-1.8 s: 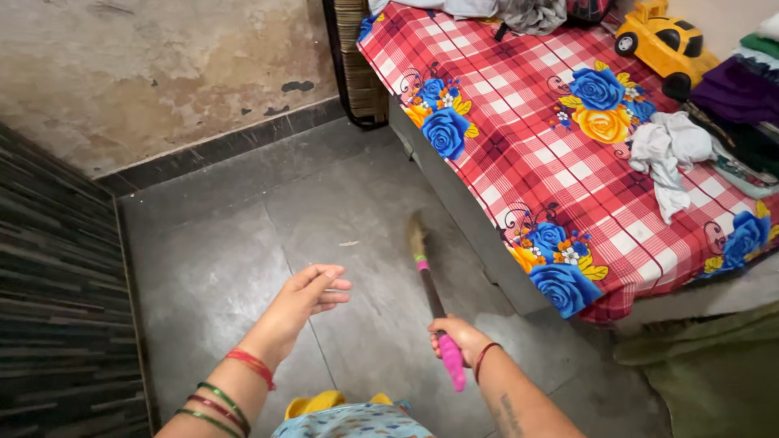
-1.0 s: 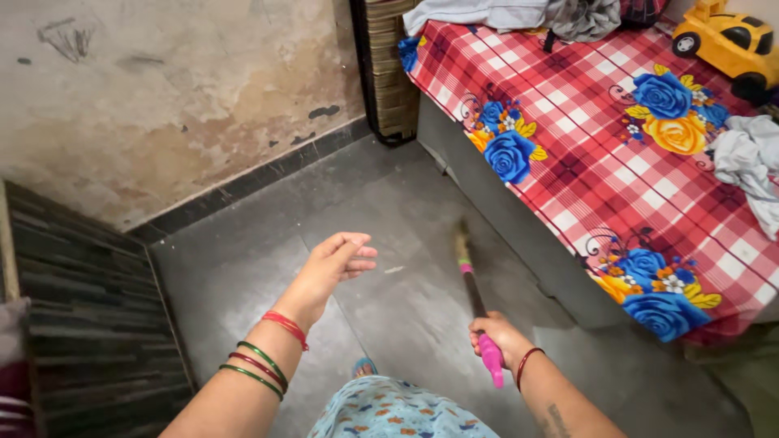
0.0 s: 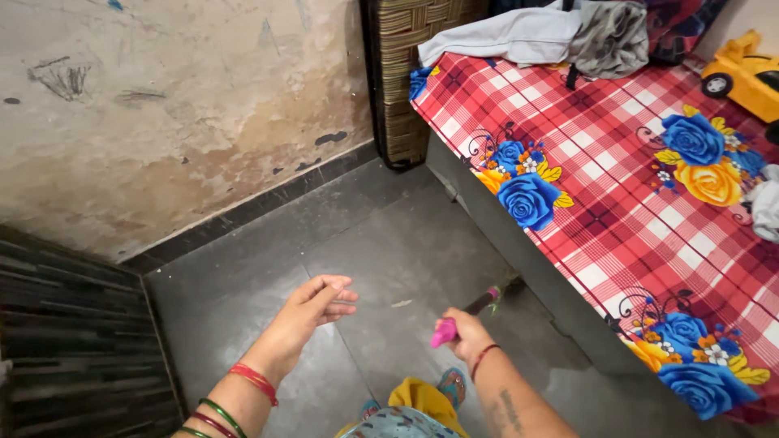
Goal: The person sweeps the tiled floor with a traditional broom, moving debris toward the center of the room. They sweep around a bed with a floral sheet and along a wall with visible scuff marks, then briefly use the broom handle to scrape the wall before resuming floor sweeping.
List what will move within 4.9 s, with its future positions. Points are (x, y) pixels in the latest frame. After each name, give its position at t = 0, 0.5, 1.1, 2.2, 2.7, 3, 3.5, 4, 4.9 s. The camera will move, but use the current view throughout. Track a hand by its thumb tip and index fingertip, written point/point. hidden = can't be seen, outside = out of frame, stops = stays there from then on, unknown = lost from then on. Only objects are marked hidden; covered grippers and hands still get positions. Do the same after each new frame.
grass broom with pink-tipped handle: (482, 302) (457, 264) (473, 263) (462, 314) (490, 295) (454, 329) (488, 298) (449, 374) (427, 343)
left hand: (336, 283)/(349, 286) (342, 276)/(354, 281) (318, 280)/(333, 283) (311, 285)/(327, 285) (314, 277)/(330, 278) (312, 274)/(329, 275) (330, 272)/(346, 272) (345, 291)/(358, 293) (322, 260)/(339, 259)
right hand: (446, 313)/(447, 315) (428, 281)/(429, 284) (489, 323)/(486, 298) (541, 369)/(531, 349) (558, 356)/(554, 337) (545, 370)/(528, 351) (586, 353)/(569, 326) (573, 413)/(538, 381) (528, 366)/(505, 350)

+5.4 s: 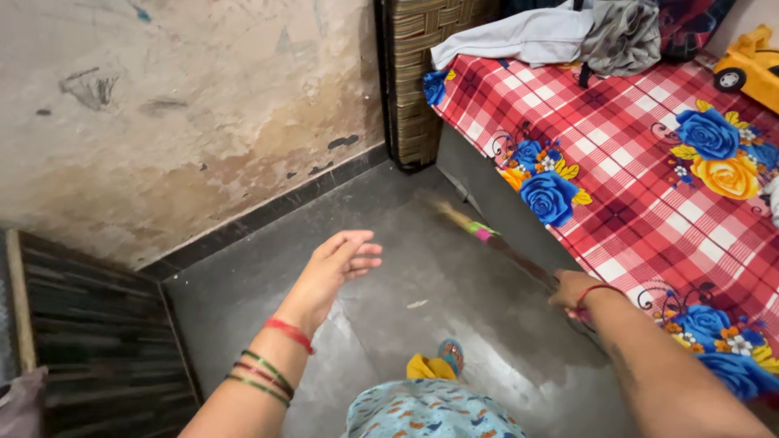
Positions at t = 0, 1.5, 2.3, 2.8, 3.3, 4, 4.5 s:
grass broom with pink-tipped handle: (503, 248) (487, 199) (440, 190) (413, 198) (393, 199) (347, 165) (289, 135)
left hand: (355, 238)/(371, 237) (407, 163)/(414, 166) (326, 156)/(338, 162) (310, 138)/(322, 146) (305, 144)/(317, 152) (295, 161)/(302, 158) (311, 145)/(319, 132)
right hand: (551, 303)/(552, 287) (522, 223)/(523, 230) (443, 211)/(445, 217) (440, 238)/(450, 229) (405, 236)/(411, 230) (357, 172)/(357, 171) (300, 107)/(291, 127)

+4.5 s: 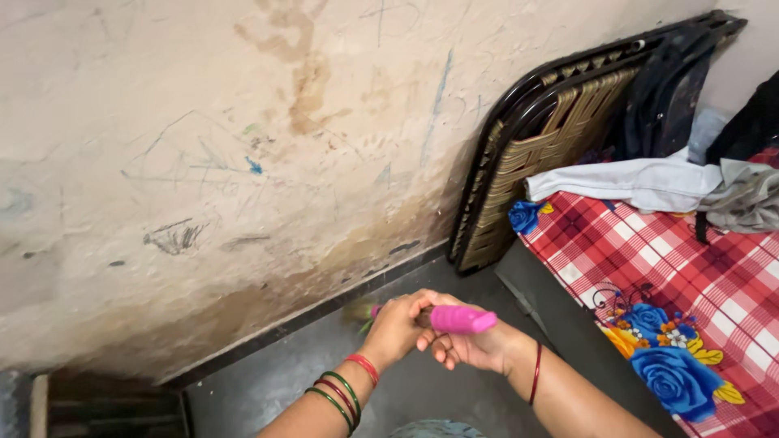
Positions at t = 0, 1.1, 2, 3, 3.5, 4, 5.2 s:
grass broom with pink-tipped handle: (408, 315) (474, 158) (487, 153) (483, 152) (481, 154) (466, 132) (505, 151)
woven folding cot with black metal frame: (554, 136) (554, 136) (577, 105) (571, 102) (574, 57) stops
left hand: (429, 322)/(438, 304) (498, 133)/(492, 119) (497, 157)/(490, 140) (493, 151)/(482, 143) (496, 157)/(491, 145) (466, 147)/(465, 122) (511, 146)/(508, 129)
right hand: (435, 294)/(418, 313) (526, 171)/(525, 155) (501, 161)/(510, 150) (523, 200)/(535, 186) (518, 162)/(530, 150) (468, 113)/(467, 111) (499, 174)/(492, 167)

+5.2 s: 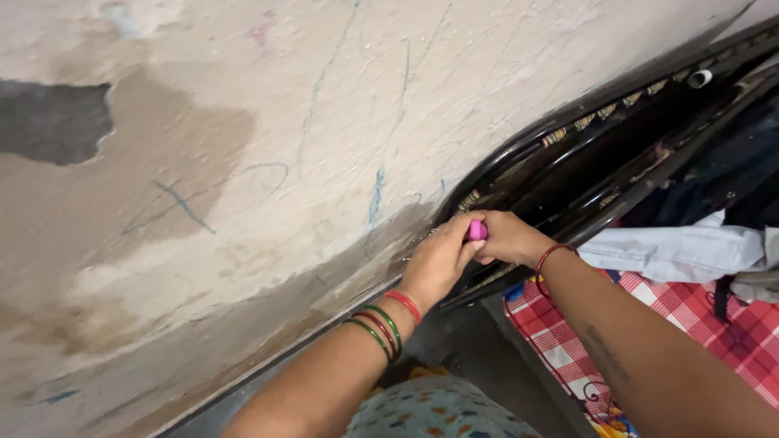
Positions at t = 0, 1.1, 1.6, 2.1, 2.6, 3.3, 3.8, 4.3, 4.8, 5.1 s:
grass broom with pink-tipped handle: (475, 234) (472, 224) (487, 186) (496, 236) (481, 197) (498, 192) (476, 251) (452, 261) (483, 268) (450, 288)
left hand: (479, 244)/(479, 215) (509, 233)/(495, 219) (526, 185)/(508, 194) (515, 231)/(503, 228) (509, 192)/(504, 194) (518, 196)/(513, 197) (487, 257)/(488, 249) (455, 267)/(456, 263) (483, 295)/(471, 278) (452, 313)/(449, 293)
right hand: (467, 254)/(461, 239) (438, 245)/(438, 243) (472, 224)/(474, 223) (473, 255)/(461, 238) (480, 236)/(470, 217) (467, 243)/(467, 242) (474, 257)/(465, 250) (448, 286)/(436, 278) (455, 298)/(443, 284) (442, 295)/(433, 284)

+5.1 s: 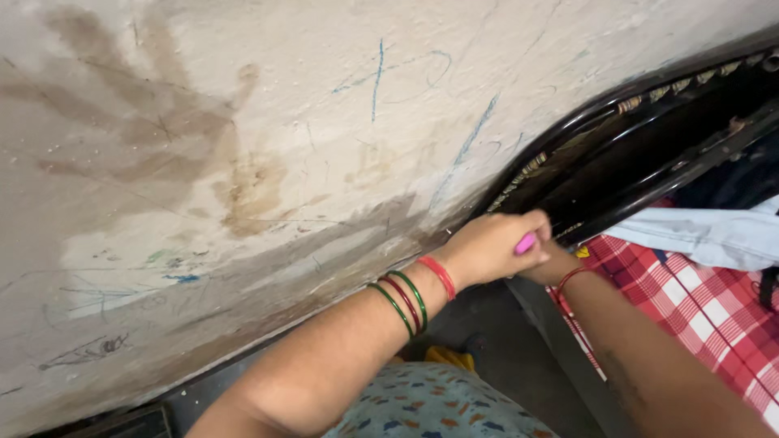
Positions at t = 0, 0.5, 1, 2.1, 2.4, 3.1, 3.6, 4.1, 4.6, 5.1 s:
grass broom with pink-tipped handle: (523, 246) (503, 319) (491, 378) (462, 398) outside outside outside outside outside outside
left hand: (547, 257)/(541, 239) (508, 334)/(523, 293) (446, 428)/(437, 390) outside/(340, 412) (356, 414)/(365, 385) outside/(359, 411) outside outside outside outside
right hand: (501, 260)/(492, 249) (500, 282)/(485, 283) (499, 417)/(503, 418) outside outside outside outside outside outside outside

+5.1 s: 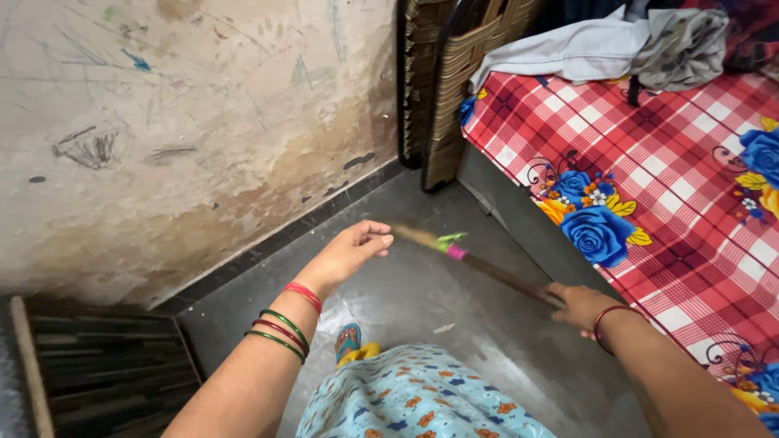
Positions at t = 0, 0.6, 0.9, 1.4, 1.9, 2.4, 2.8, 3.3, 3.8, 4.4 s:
grass broom with pink-tipped handle: (480, 265) (497, 304) (493, 250) (447, 277) (443, 247) (400, 281) (424, 229) (396, 256) (397, 244) (334, 279)
left hand: (388, 240)/(390, 232) (427, 239)/(427, 233) (391, 226)/(392, 219) (347, 240)/(349, 231) (292, 247)/(300, 239) (255, 246)/(267, 241) (243, 241)/(259, 233) (256, 233)/(273, 228) (230, 211)/(247, 207) (201, 214)/(218, 209)
right hand: (555, 319)/(545, 290) (598, 338)/(573, 310) (562, 308)/(553, 283) (525, 308)/(509, 285) (494, 295)/(494, 278) (477, 322)/(473, 299) (457, 292)/(468, 282) (458, 322)/(464, 297) (450, 318)/(456, 290) (424, 322)/(414, 289)

